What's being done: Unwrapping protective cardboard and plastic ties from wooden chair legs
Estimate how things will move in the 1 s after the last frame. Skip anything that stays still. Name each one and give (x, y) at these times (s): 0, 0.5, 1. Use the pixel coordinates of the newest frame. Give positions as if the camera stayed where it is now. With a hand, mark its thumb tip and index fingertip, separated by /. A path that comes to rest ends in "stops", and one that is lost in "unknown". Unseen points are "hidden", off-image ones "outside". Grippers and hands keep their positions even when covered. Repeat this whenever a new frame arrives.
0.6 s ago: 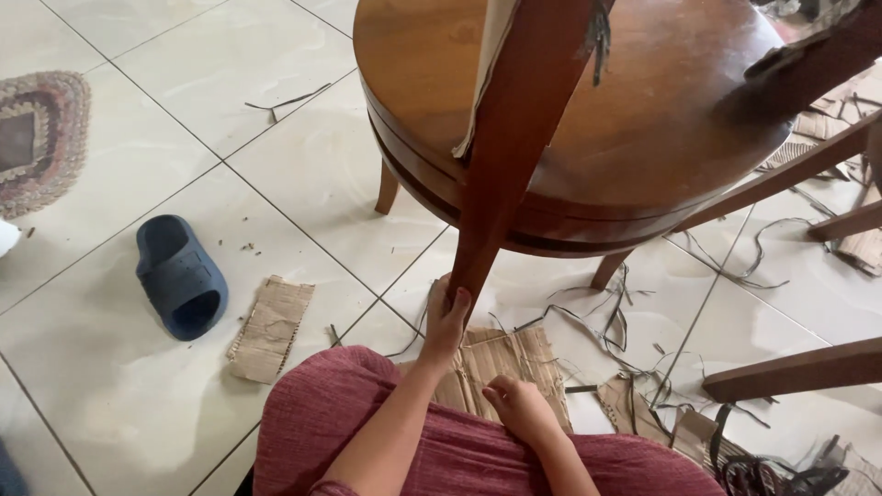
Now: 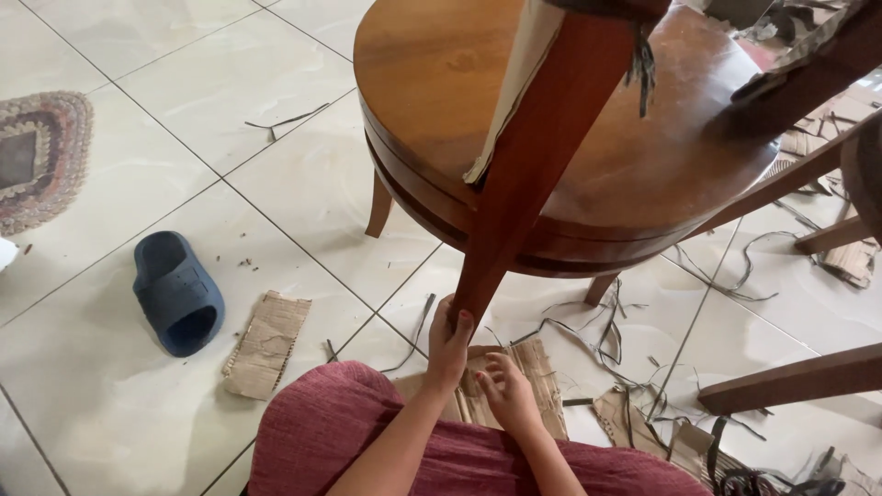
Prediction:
round-seated wooden chair: (565, 128) (557, 131) (518, 126)
left hand: (467, 311)/(473, 300) (459, 310)/(466, 299) (435, 314)/(448, 312)
right hand: (476, 378)/(484, 361) (606, 276)/(598, 268) (580, 260)/(580, 246)

